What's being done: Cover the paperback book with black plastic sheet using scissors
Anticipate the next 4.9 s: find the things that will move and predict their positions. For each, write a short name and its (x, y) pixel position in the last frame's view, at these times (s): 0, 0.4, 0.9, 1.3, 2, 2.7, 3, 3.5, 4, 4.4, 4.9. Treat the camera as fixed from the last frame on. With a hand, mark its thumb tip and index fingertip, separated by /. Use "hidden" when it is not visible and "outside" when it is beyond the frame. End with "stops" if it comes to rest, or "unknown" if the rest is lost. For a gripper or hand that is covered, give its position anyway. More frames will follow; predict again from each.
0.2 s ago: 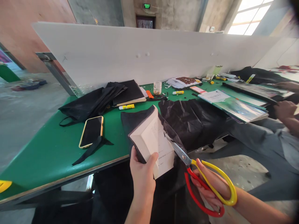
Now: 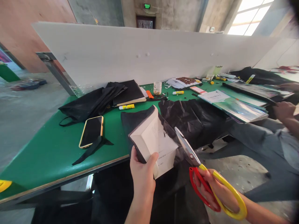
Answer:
scissors with red and yellow handles: (202, 171) (210, 171) (208, 167) (201, 168) (191, 161) (188, 157) (186, 155) (186, 156) (186, 156) (185, 155) (183, 150)
right hand: (203, 169)/(202, 191) (203, 177)/(201, 171) (214, 163)/(200, 183) (206, 155)/(204, 187) (195, 150)/(190, 176) (191, 147)/(187, 170) (190, 147)/(187, 169) (189, 149)/(189, 171) (189, 148)/(190, 170) (191, 146)/(187, 169) (188, 140)/(183, 162)

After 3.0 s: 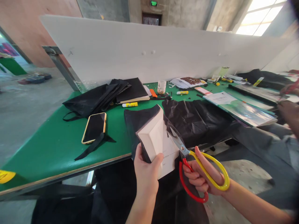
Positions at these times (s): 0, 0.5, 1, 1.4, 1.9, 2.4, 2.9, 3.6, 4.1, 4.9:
scissors with red and yellow handles: (191, 157) (190, 158) (190, 158) (190, 157) (187, 152) (186, 148) (185, 148) (191, 149) (220, 135) (209, 151)
right hand: (194, 149)/(191, 171) (194, 150)/(193, 174) (193, 149)/(193, 173) (196, 148)/(192, 171) (193, 142)/(188, 165) (191, 138)/(185, 160) (188, 139)/(184, 162) (192, 142)/(193, 166) (213, 140)/(217, 140) (212, 141)/(206, 165)

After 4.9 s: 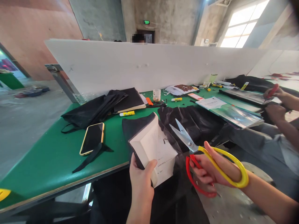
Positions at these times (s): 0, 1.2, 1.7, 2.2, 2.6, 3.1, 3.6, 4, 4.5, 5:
scissors with red and yellow handles: (199, 154) (178, 149) (178, 150) (181, 149) (182, 153) (177, 150) (177, 148) (177, 149) (183, 144) (177, 150)
right hand: (201, 144)/(198, 168) (180, 140)/(176, 160) (179, 140)/(178, 160) (185, 140)/(181, 161) (188, 143)/(182, 167) (181, 140)/(174, 162) (180, 139)/(175, 160) (179, 139)/(178, 160) (187, 136)/(179, 153) (180, 141)/(177, 163)

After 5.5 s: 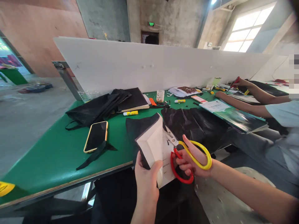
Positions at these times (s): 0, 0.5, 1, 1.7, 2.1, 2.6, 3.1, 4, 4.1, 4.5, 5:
scissors with red and yellow handles: (180, 147) (181, 154) (180, 155) (181, 156) (179, 153) (180, 154) (181, 154) (179, 151) (179, 150) (181, 152) (190, 164)
right hand: (183, 139)/(177, 156) (186, 144)/(179, 162) (184, 146)/(178, 166) (183, 147)/(175, 166) (181, 147)/(175, 165) (180, 146)/(177, 165) (181, 146)/(181, 166) (183, 142)/(177, 161) (183, 141)/(177, 160) (185, 143)/(180, 162) (192, 155)/(186, 180)

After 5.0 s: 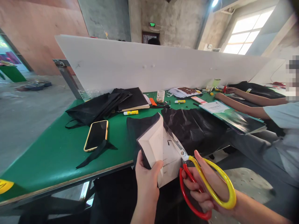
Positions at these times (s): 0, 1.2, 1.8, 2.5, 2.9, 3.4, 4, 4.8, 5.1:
scissors with red and yellow handles: (190, 163) (179, 146) (178, 145) (178, 145) (180, 145) (178, 145) (176, 142) (175, 139) (174, 139)
right hand: (192, 155)/(187, 179) (179, 142)/(180, 157) (180, 138)/(176, 154) (181, 137)/(178, 154) (182, 137)/(177, 154) (182, 135)/(178, 154) (179, 132)/(174, 147) (177, 130)/(173, 143) (176, 130)/(175, 143)

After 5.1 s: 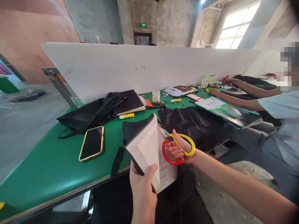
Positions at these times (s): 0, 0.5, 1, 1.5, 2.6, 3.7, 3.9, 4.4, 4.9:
scissors with red and yellow handles: (172, 139) (173, 141) (197, 126) (197, 125) (182, 126) stops
paperback book with black plastic cover: (147, 152) (147, 153) (148, 153) (145, 154) (138, 152) stops
left hand: (154, 162)/(143, 153) (154, 161)/(141, 152) (150, 160)/(137, 153) (142, 159)/(129, 153) (134, 159)/(124, 154) (134, 161)/(124, 155) (134, 162)/(123, 156) (134, 161)/(124, 156) (135, 161)/(123, 153)
right hand: (173, 131)/(172, 145) (174, 132)/(175, 147) (197, 121)/(195, 135) (193, 132)/(202, 125) (165, 134)/(163, 132) (160, 145)/(155, 147) (161, 142)/(156, 142) (160, 142)/(155, 142) (155, 146)/(156, 149)

